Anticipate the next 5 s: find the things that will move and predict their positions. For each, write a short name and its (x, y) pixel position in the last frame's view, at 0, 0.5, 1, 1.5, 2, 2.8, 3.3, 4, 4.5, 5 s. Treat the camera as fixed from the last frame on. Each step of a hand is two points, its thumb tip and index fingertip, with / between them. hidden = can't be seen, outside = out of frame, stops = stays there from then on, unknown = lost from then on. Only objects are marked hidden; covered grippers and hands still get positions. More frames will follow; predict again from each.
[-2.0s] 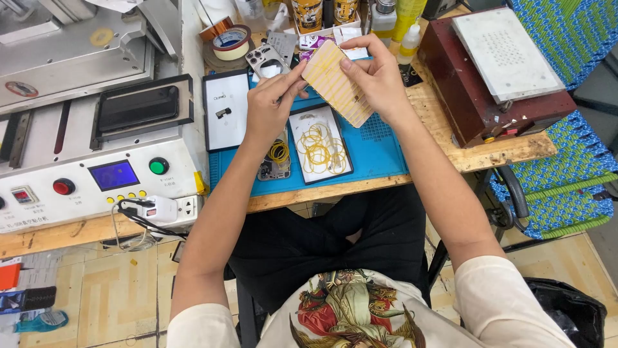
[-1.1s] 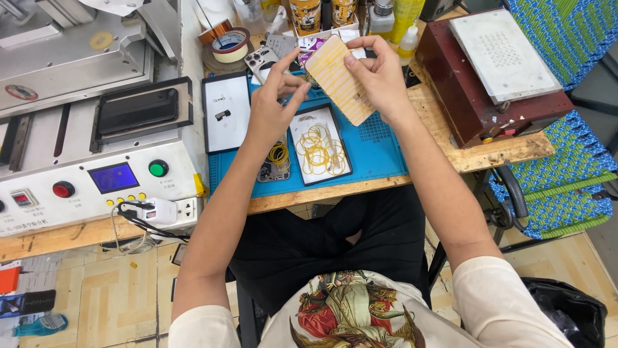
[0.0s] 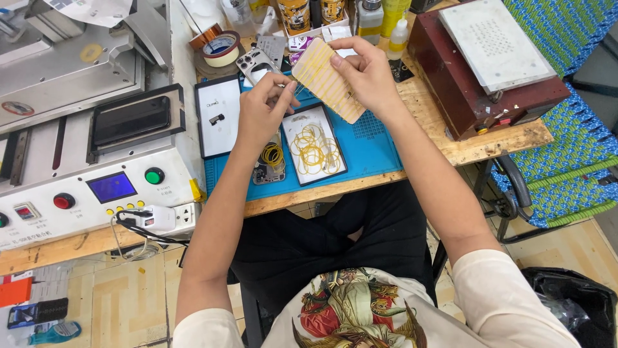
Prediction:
phone wrapped in yellow rubber bands: (329, 81) (328, 83) (328, 84) (329, 85) (336, 79) (330, 152) (327, 134) (329, 104) (326, 85) (325, 86)
yellow rubber band: (295, 84) (297, 87) (297, 87) (298, 89) (300, 83) (304, 132) (301, 111) (302, 96) stops
left hand: (293, 87)/(293, 89) (296, 90)/(298, 86) (296, 92)/(297, 86) (296, 91)/(298, 87) (293, 89)/(292, 95) (279, 75)/(292, 126) (275, 74)/(312, 100) (300, 96)/(307, 97) stops
right hand: (330, 58)/(328, 49) (329, 60)/(326, 47) (329, 61)/(328, 56) (329, 61)/(330, 59) (336, 54)/(335, 51) (314, 141)/(308, 141) (309, 120)/(304, 120) (319, 83)/(319, 81) (328, 60)/(328, 60) (326, 63)/(332, 58)

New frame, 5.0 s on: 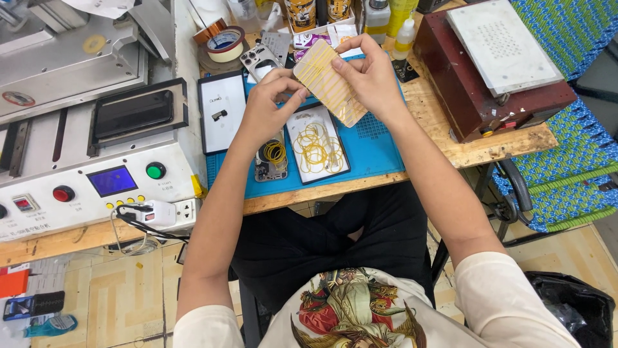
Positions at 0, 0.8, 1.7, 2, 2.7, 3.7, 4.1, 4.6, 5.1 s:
phone wrapped in yellow rubber bands: (331, 83) (331, 85) (332, 83) (331, 83) (332, 78) (325, 82) (331, 77) (337, 72) (343, 73)
yellow rubber band: (306, 88) (306, 89) (306, 91) (305, 87) (307, 83) (295, 78) hidden hidden hidden
left hand: (304, 91)/(307, 93) (304, 93)/(306, 95) (306, 96)/(307, 92) (301, 90)/(302, 89) (300, 84)/(294, 86) (291, 81)/(291, 75) (292, 78)/(284, 76) (320, 136)/(317, 134) (325, 142)/(349, 135)
right hand: (333, 60)/(339, 54) (333, 60)/(339, 53) (335, 58)/(344, 51) (334, 60)/(342, 53) (338, 55)/(347, 47) (331, 64)/(329, 59) (339, 54)/(337, 56) (341, 55)/(341, 51) (349, 53)/(349, 47)

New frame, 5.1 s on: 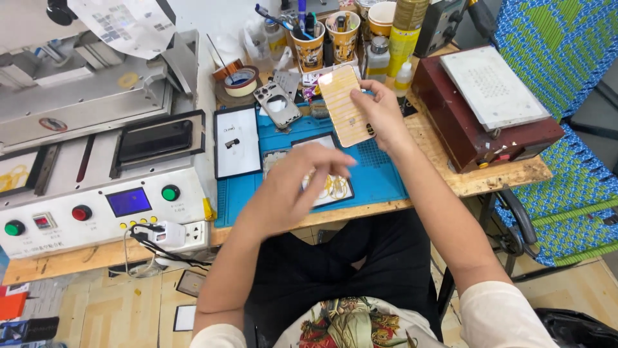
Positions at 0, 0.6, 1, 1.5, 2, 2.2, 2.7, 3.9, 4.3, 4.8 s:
phone wrapped in yellow rubber bands: (347, 106) (350, 103) (349, 98) (344, 105) (331, 125) (325, 138) (325, 144) stops
yellow rubber band: hidden hidden (324, 176) (316, 146) (278, 102) (283, 106) (305, 113) stops
left hand: (331, 166)/(353, 161) (352, 336)/(393, 338) (327, 183)/(320, 168) (317, 147)/(319, 141) (274, 96)/(271, 90) (280, 99)/(276, 93) (306, 111)/(304, 104) (300, 109)/(296, 101) stops
right hand: (353, 90)/(352, 85) (355, 88)/(354, 84) (356, 83)/(356, 82) (350, 88)/(350, 85) (330, 110)/(329, 106) (323, 125)/(320, 119) (320, 133)/(317, 129) (322, 127)/(318, 129) stops

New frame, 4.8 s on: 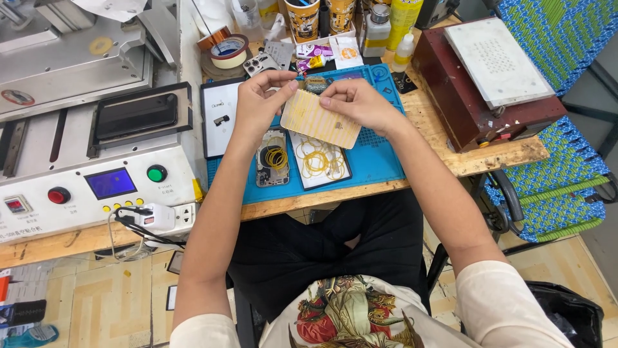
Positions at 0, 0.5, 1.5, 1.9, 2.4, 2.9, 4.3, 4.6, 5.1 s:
phone wrapped in yellow rubber bands: (321, 119) (322, 115) (326, 131) (328, 112) (342, 77) (342, 77) (326, 140) (326, 137) (335, 130)
yellow rubber band: (301, 85) (306, 82) (310, 100) (313, 83) (321, 91) (319, 89) (308, 117) (308, 113) (317, 109)
left hand: (297, 83)/(293, 73) (295, 77)/(300, 76) (260, 69)/(316, 66) (278, 80)/(305, 74) (316, 95)/(310, 107) (313, 95)/(308, 102) (298, 79)/(311, 105) (295, 77)/(320, 103) (312, 100)/(326, 109)
right hand: (321, 102)/(316, 105) (321, 97)/(319, 94) (322, 112)/(319, 112) (328, 93)/(324, 93) (357, 57)/(353, 56) (356, 58)/(351, 56) (322, 121)/(318, 124) (319, 119)/(314, 120) (325, 111)/(328, 117)

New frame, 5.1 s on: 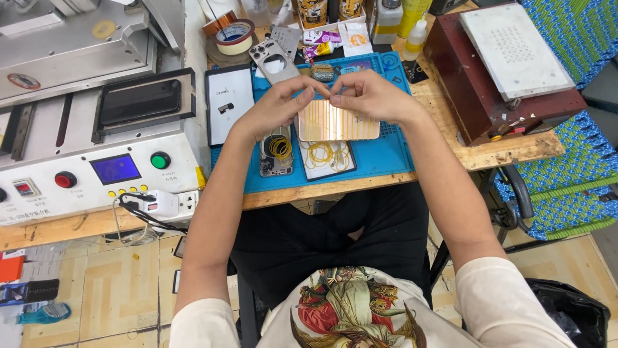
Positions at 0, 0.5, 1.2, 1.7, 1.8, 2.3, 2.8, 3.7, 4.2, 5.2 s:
phone wrapped in yellow rubber bands: (338, 120) (341, 75) (336, 71) (333, 71) (333, 71) (334, 71) (334, 72) (343, 64) stops
yellow rubber band: (320, 98) (327, 90) (315, 80) (312, 78) (312, 78) (313, 77) (311, 78) hidden hidden hidden
left hand: (315, 88)/(330, 97) (323, 96)/(328, 94) (316, 87)/(320, 83) (315, 85)/(296, 36) (313, 85)/(301, 41) (311, 85)/(301, 43) (312, 86)/(301, 44) (326, 125)/(316, 112) (324, 141)/(322, 133) (322, 140)/(317, 132)
right hand: (329, 100)/(332, 106) (352, 53)/(348, 52) (349, 53)/(348, 49) (346, 54)/(347, 46) (347, 53)/(355, 48) (348, 54)/(356, 52) (347, 54)/(355, 54) (356, 44)/(364, 46) (354, 45)/(362, 47) (353, 46)/(360, 49)

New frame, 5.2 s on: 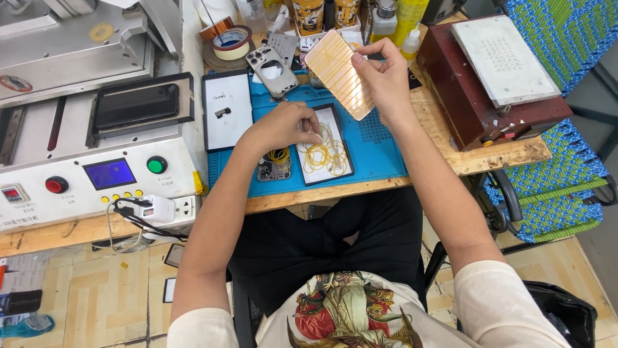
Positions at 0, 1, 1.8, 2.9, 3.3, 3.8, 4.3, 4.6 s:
phone wrapped in yellow rubber bands: (340, 75) (340, 76) (342, 75) (323, 121) (326, 125) (326, 120) (329, 117) (330, 113)
yellow rubber band: (321, 141) (322, 137) (321, 122) (302, 84) (319, 100) (320, 97) (317, 91) (318, 88)
left hand: (321, 146)/(316, 137) (323, 136)/(320, 136) (322, 114)/(324, 113) (294, 74)/(296, 73) (317, 96)/(320, 95) (314, 92)/(317, 92) (309, 87)/(312, 87) (307, 84)/(311, 84)
right hand: (352, 55)/(359, 58) (352, 55)/(360, 58) (353, 55)/(362, 58) (322, 105)/(318, 99) (326, 107)/(322, 103) (327, 103)/(321, 92) (327, 99)/(325, 94) (330, 93)/(327, 88)

